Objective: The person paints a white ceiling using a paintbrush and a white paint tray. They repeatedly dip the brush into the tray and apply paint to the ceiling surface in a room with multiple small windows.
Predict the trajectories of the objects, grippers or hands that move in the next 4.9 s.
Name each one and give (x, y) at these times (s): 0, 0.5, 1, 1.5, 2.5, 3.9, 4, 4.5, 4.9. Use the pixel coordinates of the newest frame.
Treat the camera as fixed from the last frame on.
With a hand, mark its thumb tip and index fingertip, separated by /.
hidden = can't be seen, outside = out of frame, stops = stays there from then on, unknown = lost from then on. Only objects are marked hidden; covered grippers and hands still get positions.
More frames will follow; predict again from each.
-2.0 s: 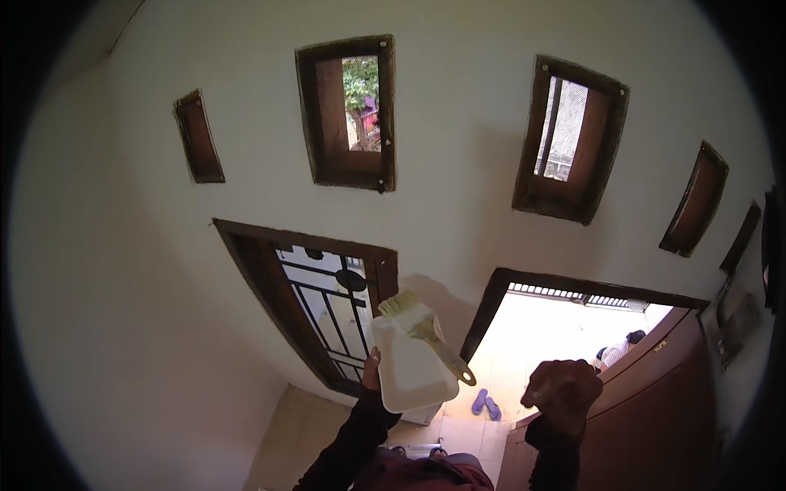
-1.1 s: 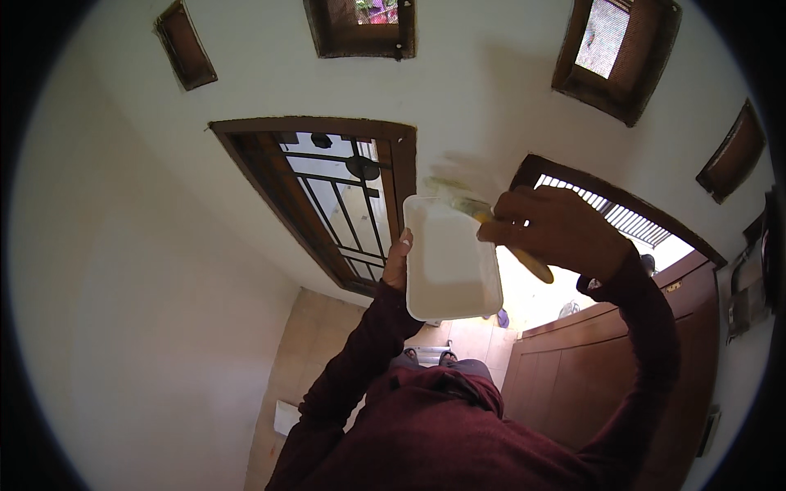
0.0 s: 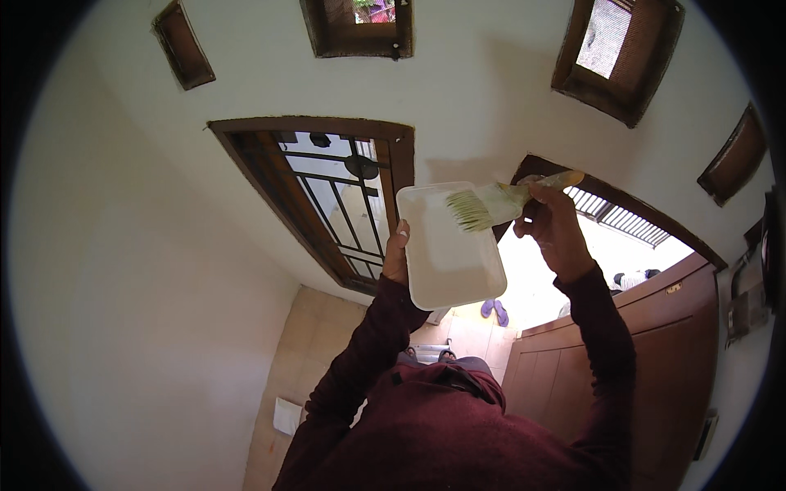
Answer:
white paint tray: (450, 247) (444, 236) (433, 239) (424, 247) (416, 248) (402, 249) stops
yellow-handled paintbrush: (510, 200) (515, 197) hidden hidden hidden hidden hidden outside hidden
left hand: (400, 227)/(429, 203) (404, 219)/(428, 201) (392, 227)/(417, 209) (382, 233)/(412, 215) (373, 237)/(399, 215) (364, 244)/(386, 219) (364, 244)/(386, 218) (357, 246)/(381, 224) (359, 246)/(379, 223)

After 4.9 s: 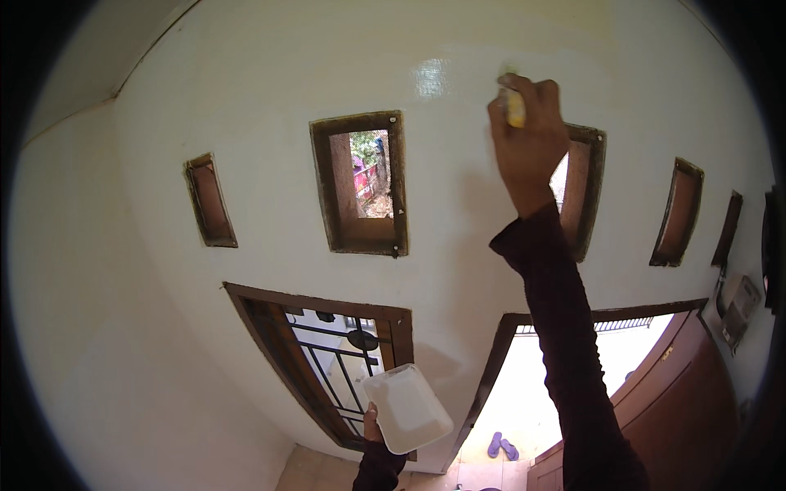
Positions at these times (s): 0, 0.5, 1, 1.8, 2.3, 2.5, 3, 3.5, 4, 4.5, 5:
yellow-handled paintbrush: (512, 101) (516, 99) (653, 137) (655, 109) (567, 45) (470, 40) (658, 78) (456, 28) (628, 55) (408, 37) (604, 58)
left hand: (372, 408)/(386, 388) (364, 406)/(385, 385) (377, 394)/(398, 379) (375, 396)/(395, 378) (382, 398)/(401, 378) (383, 397)/(405, 377) (376, 395)/(401, 378) stops
right hand: (496, 104)/(504, 83) (504, 98)/(510, 89) (649, 139)/(652, 131) (654, 107)/(653, 105) (567, 56)/(572, 48) (476, 51)/(484, 42) (655, 73)/(664, 77) (478, 35)/(480, 27) (623, 51)/(632, 53) (426, 45)/(429, 34) (602, 57)/(608, 59)

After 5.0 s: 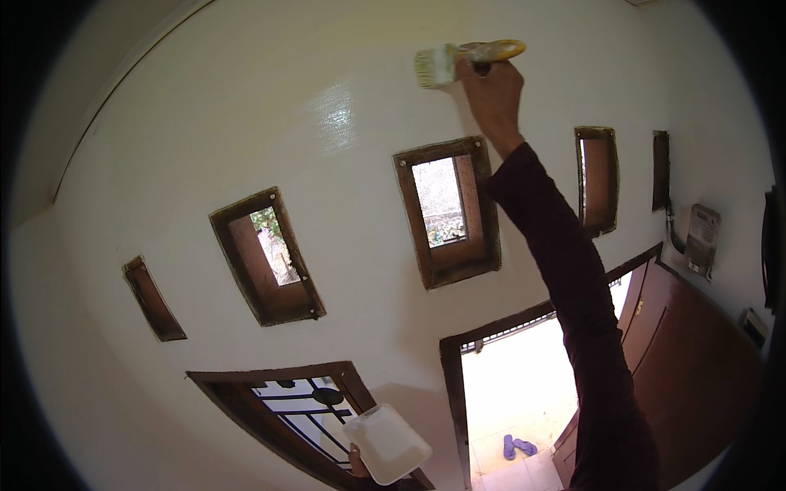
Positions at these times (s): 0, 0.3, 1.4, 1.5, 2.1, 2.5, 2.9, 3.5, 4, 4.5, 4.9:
white paint tray: (387, 443) (391, 441) (391, 443) (392, 443) (391, 441) (391, 443) (390, 445) (396, 445) (398, 444) (413, 443) (415, 446)
yellow-handled paintbrush: (463, 59) (512, 30) (458, 27) (390, 45) (558, 76) (431, 108) (480, 103) (412, 129) (541, 105) (521, 316) (483, 394)
left hand: (349, 449)/(364, 424) (353, 447)/(372, 425) (352, 444)/(373, 424) (353, 443)/(374, 424) (356, 446)/(377, 422) (354, 447)/(375, 424) (355, 449)/(370, 425) (359, 446)/(374, 424) (362, 447)/(376, 426) (377, 445)/(395, 422) (377, 447)/(397, 426)
right hand: (458, 59)/(469, 57) (503, 38)/(511, 29) (462, 39)/(466, 27) (399, 55)/(401, 45) (548, 75)/(552, 68) (424, 117)/(429, 96) (473, 103)/(475, 95) (404, 140)/(406, 120) (535, 103)/(539, 94) (538, 310)/(530, 302) (499, 384)/(486, 382)

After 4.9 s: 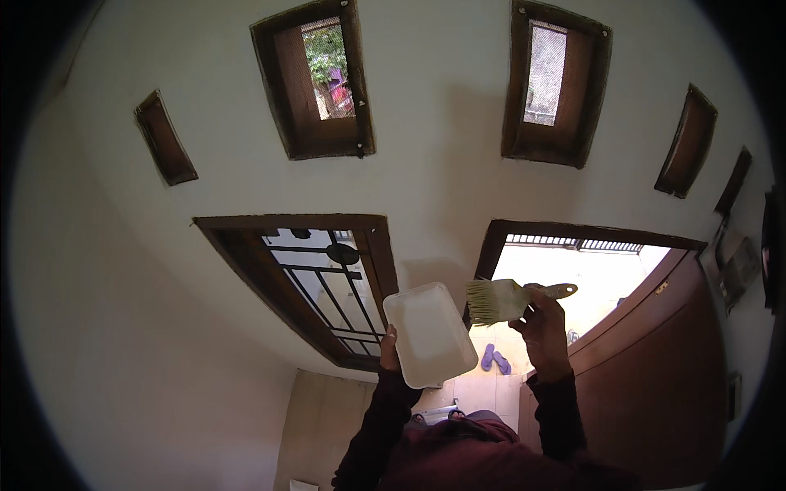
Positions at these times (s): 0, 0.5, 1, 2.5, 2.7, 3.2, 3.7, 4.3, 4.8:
white paint tray: (430, 335) (432, 343) (440, 346) (492, 331) (496, 327) (479, 324) (467, 327) (446, 331) (453, 332)
yellow-handled paintbrush: (518, 298) (501, 323) (509, 323) (531, 297) (543, 293) (564, 285) (587, 249) (614, 243) (617, 231)
left hand: (390, 327)/(416, 305) (394, 337)/(416, 313) (402, 338)/(423, 313) (461, 324)/(472, 297) (458, 317)/(477, 295) (440, 309)/(459, 294) (430, 318)/(448, 297) (411, 323)/(432, 299) (420, 324)/(439, 303)
right hand: (539, 294)/(525, 286) (521, 318)/(509, 313) (532, 321)/(520, 316) (527, 301)/(528, 294) (547, 290)/(540, 285) (581, 288)/(571, 280) (585, 260)/(590, 248) (606, 244)/(610, 240) (611, 231)/(617, 224)

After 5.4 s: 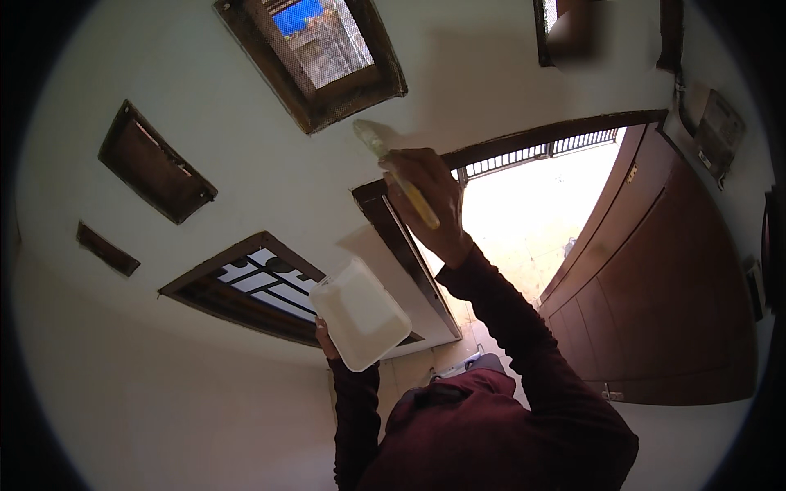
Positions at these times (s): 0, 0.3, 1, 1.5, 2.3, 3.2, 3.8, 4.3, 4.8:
yellow-handled paintbrush: (393, 171) (502, 137) (498, 166) (386, 201) (386, 181) (370, 198) (442, 150) (321, 210) (342, 252)
left hand: (313, 320)/(343, 287) (318, 321)/(346, 290) (316, 318)/(343, 288) (315, 322)/(343, 292) (319, 320)/(346, 288) (312, 328)/(335, 299) (311, 330)/(332, 300) (310, 326)/(331, 299) (319, 317)/(334, 283)
right hand: (392, 180)/(391, 164) (494, 140)/(497, 128) (492, 166)/(494, 156) (390, 215)/(382, 201) (389, 189)/(380, 175) (370, 211)/(360, 196) (437, 152)/(434, 144) (327, 226)/(313, 211) (334, 266)/(355, 256)

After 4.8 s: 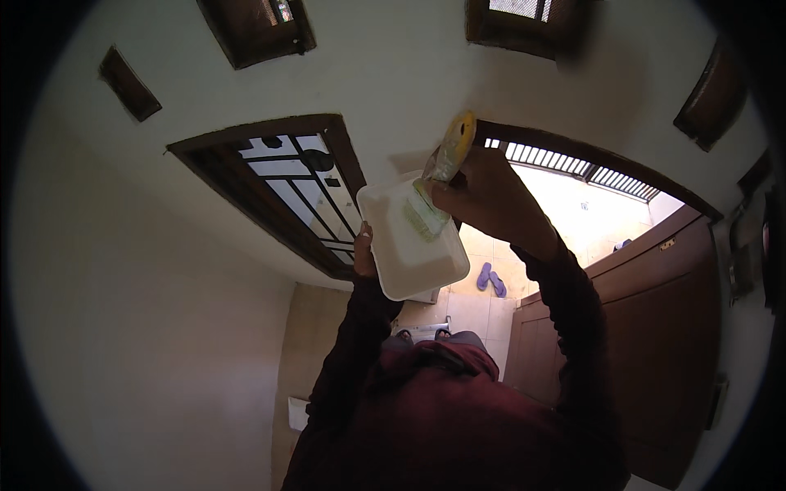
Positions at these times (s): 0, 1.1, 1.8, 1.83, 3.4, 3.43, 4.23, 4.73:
white paint tray: (413, 241) (395, 238) (389, 242) (389, 242) (374, 249) (373, 249) (374, 250) (365, 255)
yellow-handled paintbrush: (442, 174) (575, 156) (531, 154) (518, 152) (544, 137) (540, 138) (526, 162) (459, 147)
left hand: (365, 232)/(388, 202) (342, 230)/(372, 205) (339, 232)/(365, 210) (338, 233)/(364, 210) (324, 242)/(354, 218) (323, 242)/(353, 219) (331, 245)/(355, 220) (317, 251)/(343, 227)
right hand: (431, 186)/(449, 185) (567, 160)/(577, 148) (521, 158)/(528, 143) (510, 159)/(517, 143) (533, 128)/(536, 121) (524, 129)/(528, 119) (507, 162)/(513, 153) (456, 157)/(458, 145)

